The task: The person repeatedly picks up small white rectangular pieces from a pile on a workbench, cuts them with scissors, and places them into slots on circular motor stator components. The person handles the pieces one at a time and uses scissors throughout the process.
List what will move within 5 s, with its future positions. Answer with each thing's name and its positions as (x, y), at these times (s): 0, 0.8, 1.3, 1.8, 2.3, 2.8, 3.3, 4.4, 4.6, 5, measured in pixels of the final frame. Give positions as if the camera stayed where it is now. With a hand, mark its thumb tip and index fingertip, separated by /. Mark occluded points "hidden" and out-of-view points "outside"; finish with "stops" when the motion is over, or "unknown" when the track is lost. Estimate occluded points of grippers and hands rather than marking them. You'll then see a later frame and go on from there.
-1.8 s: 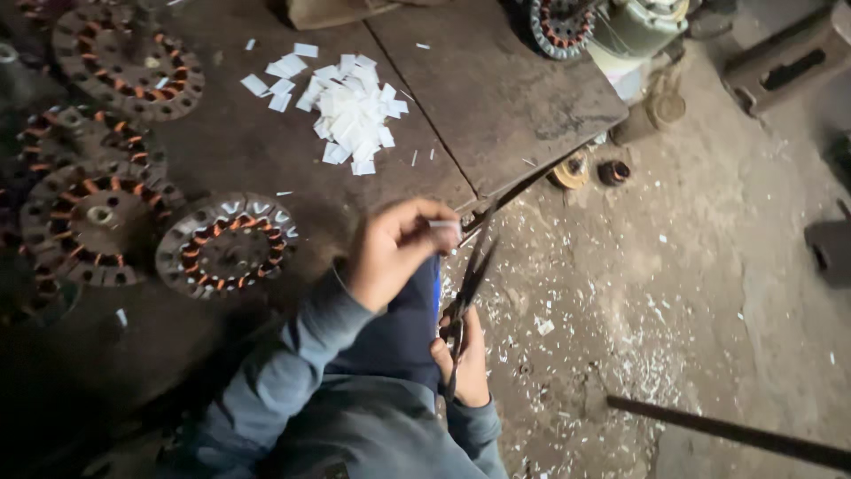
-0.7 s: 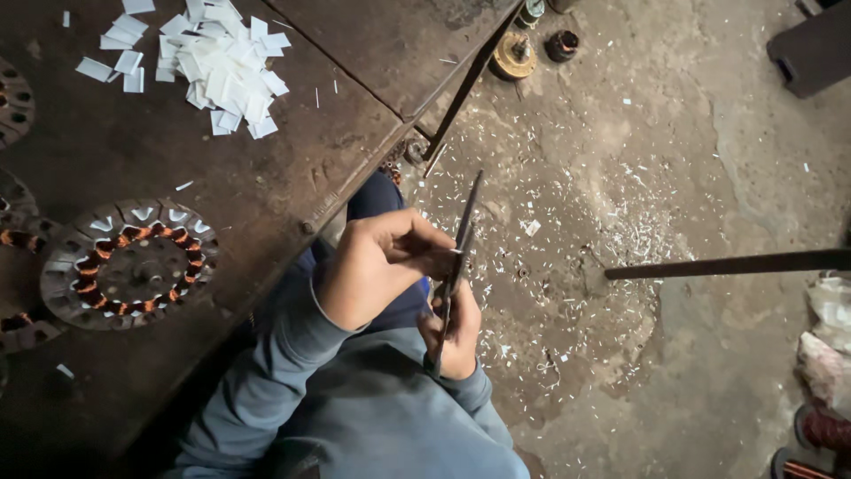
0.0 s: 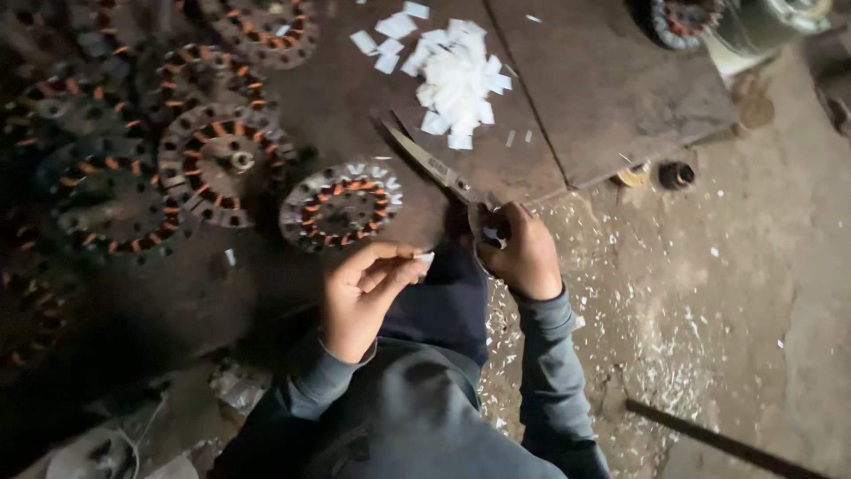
large metal scissors: (465, 194) (418, 165) stops
copper-wound stator with white inserts: (340, 208) (340, 208) (340, 208) (299, 195) (345, 213) (361, 224) (359, 230) (364, 253) stops
small white rectangular piece: (424, 259) (362, 242) (346, 245) (325, 184) (357, 218) (373, 237) hidden hidden hidden hidden
left hand: (414, 266)/(416, 252) (357, 253)/(355, 248) (343, 249)/(327, 252) (289, 196)/(269, 152) (332, 236)/(333, 191) (348, 241)/(353, 200) (345, 249)/(354, 205) (382, 280)/(367, 249) (386, 286)/(367, 255) (390, 287)/(369, 256)
right hand: (476, 236)/(492, 217) (375, 242)/(374, 233) (354, 262)/(349, 231) (330, 194)/(338, 185) (365, 223)/(370, 211) (375, 240)/(393, 230) (384, 239)/(382, 228) (398, 266)/(415, 243) (406, 268)/(409, 249) (414, 272)/(408, 250)

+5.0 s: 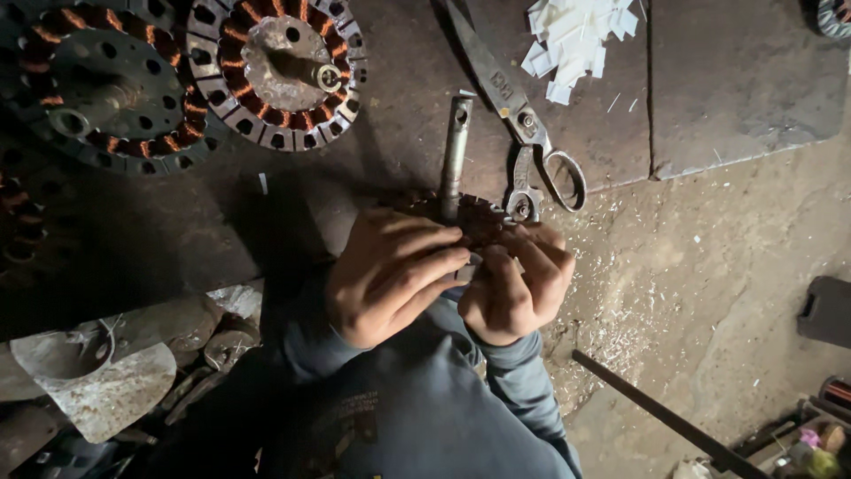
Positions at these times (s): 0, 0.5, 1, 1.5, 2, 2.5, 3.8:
large metal scissors: (524, 121) (524, 121) (524, 121) (524, 121) (524, 121) (524, 121) (540, 209)
copper-wound stator with white inserts: (449, 236) (447, 231) (450, 239) (452, 229) (459, 225) (458, 228) (491, 195)
left hand: (461, 282)/(458, 249) (455, 272)/(450, 242) (452, 293)/(449, 261) (448, 267)/(457, 237) (452, 267)/(472, 226) (454, 277)/(471, 234) (550, 221)/(577, 214)
right hand: (485, 264)/(497, 247) (475, 267)/(494, 241) (462, 278)/(483, 255) (480, 253)/(494, 230) (485, 251)/(502, 220) (478, 261)/(497, 226) (533, 257)/(533, 245)

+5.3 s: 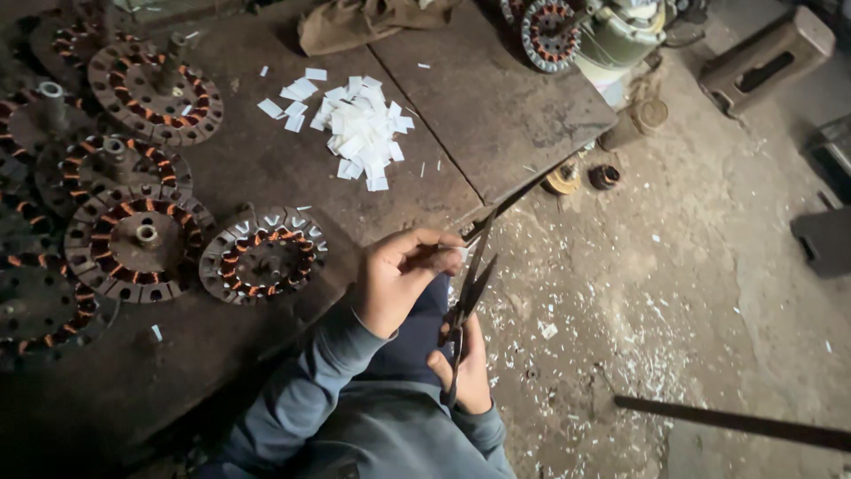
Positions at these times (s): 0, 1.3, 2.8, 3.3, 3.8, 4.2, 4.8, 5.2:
large metal scissors: (463, 309) (453, 324) (477, 344) (434, 308) (418, 331) (417, 317) (408, 286) (357, 221)
small white rectangular piece: (457, 250) (453, 293) (472, 306) (401, 257) (367, 227) (413, 250) (318, 227) (309, 283)
left hand: (450, 257)/(455, 240) (431, 304)/(442, 283) (464, 307)/(470, 296) (392, 267)/(393, 253) (376, 238)/(377, 208) (404, 259)/(409, 237) (319, 239)/(309, 217) (306, 298)/(297, 278)
right hand: (427, 357)/(454, 306) (426, 360)/(441, 342) (435, 379)/(448, 366) (404, 346)/(415, 334) (417, 390)/(417, 373) (401, 382)/(414, 363) (397, 331)/(424, 332) (389, 252)/(393, 236)

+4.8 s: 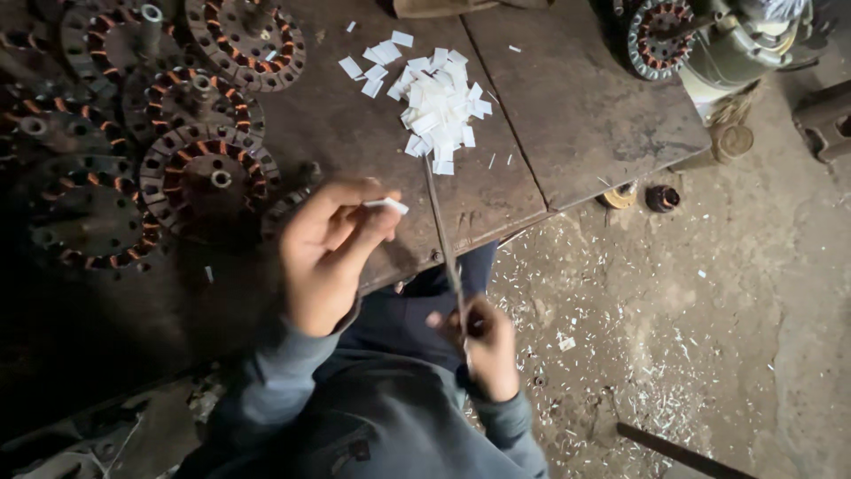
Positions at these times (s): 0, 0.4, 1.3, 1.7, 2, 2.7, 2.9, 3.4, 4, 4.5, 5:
large metal scissors: (453, 277) (417, 197) (415, 187) (415, 187) (415, 187) (415, 187) (415, 187) (415, 187) (415, 187) (415, 187) (423, 190)
copper-wound stator with white inserts: (303, 220) (303, 220) (303, 220) (303, 220) (312, 221) (366, 230) (368, 233) (377, 247) (385, 255) (340, 221) (333, 208)
small white rectangular piece: (390, 206) (363, 258) (342, 258) (313, 267) (341, 255) (395, 230) (385, 238) hidden hidden hidden hidden
left hand: (388, 220)/(382, 192) (357, 273)/(352, 249) (341, 272)/(336, 273) (317, 263)/(305, 265) (297, 238)/(270, 201) (356, 249)/(355, 208) (374, 254)/(356, 213) (382, 262)/(367, 233) (397, 281)/(381, 248) (334, 205)/(324, 181) (303, 201)/(306, 177)
right hand: (433, 319)/(459, 327) (443, 238)/(451, 222) (359, 261)/(351, 255) (319, 281)/(313, 255) (314, 224)/(309, 201) (390, 239)/(408, 225) (390, 256)/(407, 219) (404, 257)/(417, 238) (422, 271)/(437, 250) (401, 225)/(410, 195) (452, 258)/(451, 211)

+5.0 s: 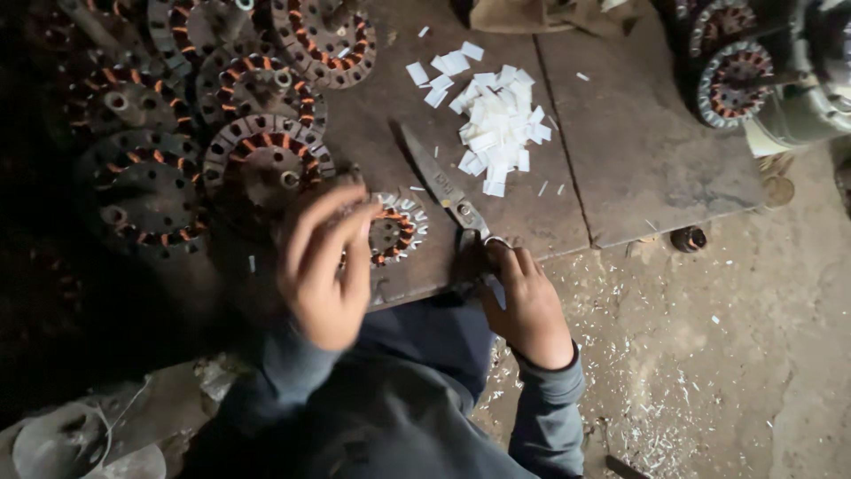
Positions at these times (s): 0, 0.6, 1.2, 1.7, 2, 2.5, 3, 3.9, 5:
large metal scissors: (464, 213) (509, 309) (556, 332) (515, 327) (511, 334) (512, 370) (499, 362) (495, 352) (464, 204)
small white rectangular piece: hidden hidden (544, 279) (539, 297) (533, 304) (570, 347) (544, 281) (543, 296) (417, 276)
left hand: (367, 226)/(377, 205) (509, 204)/(532, 182) (544, 282)/(539, 273) (523, 300)/(534, 288) (524, 314)/(533, 298) (558, 357)/(566, 345) (545, 299)/(553, 282) (527, 296)/(539, 277) (409, 288)/(406, 272)
right hand: (485, 289)/(493, 243) (504, 358)/(509, 338) (544, 393)/(526, 351) (478, 365)/(504, 346) (472, 360)/(498, 359) (479, 401)/(486, 409) (458, 400)/(472, 399) (451, 376)/(471, 383) (465, 271)/(472, 250)

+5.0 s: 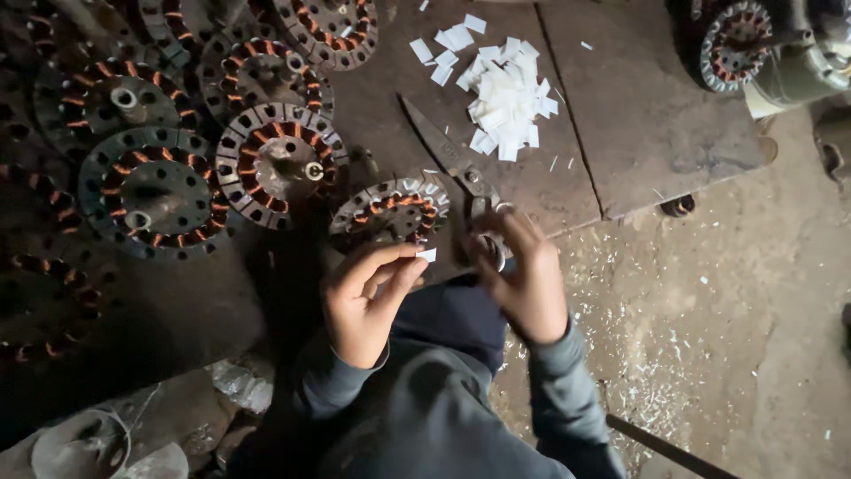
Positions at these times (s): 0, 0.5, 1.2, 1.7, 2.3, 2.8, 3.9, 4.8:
copper-wound stator with white inserts: (391, 216) (391, 216) (391, 216) (391, 214) (426, 231) (425, 236) (417, 241) (425, 266)
small white rectangular piece: (425, 254) (425, 266) (382, 240) (407, 238) (437, 235) (448, 243) (426, 252) hidden
left hand: (417, 267)/(414, 250) (418, 279)/(416, 276) (365, 249)/(360, 239) (367, 229)/(374, 186) (400, 259)/(412, 217) (414, 255)/(419, 219) (415, 256)/(406, 226) (439, 289)/(426, 260)
right hand: (474, 247)/(481, 225) (441, 275)/(440, 264) (394, 253)/(397, 234) (406, 213)/(414, 198) (445, 252)/(449, 240) (445, 254)/(472, 239) (433, 256)/(449, 224) (451, 281)/(461, 263)

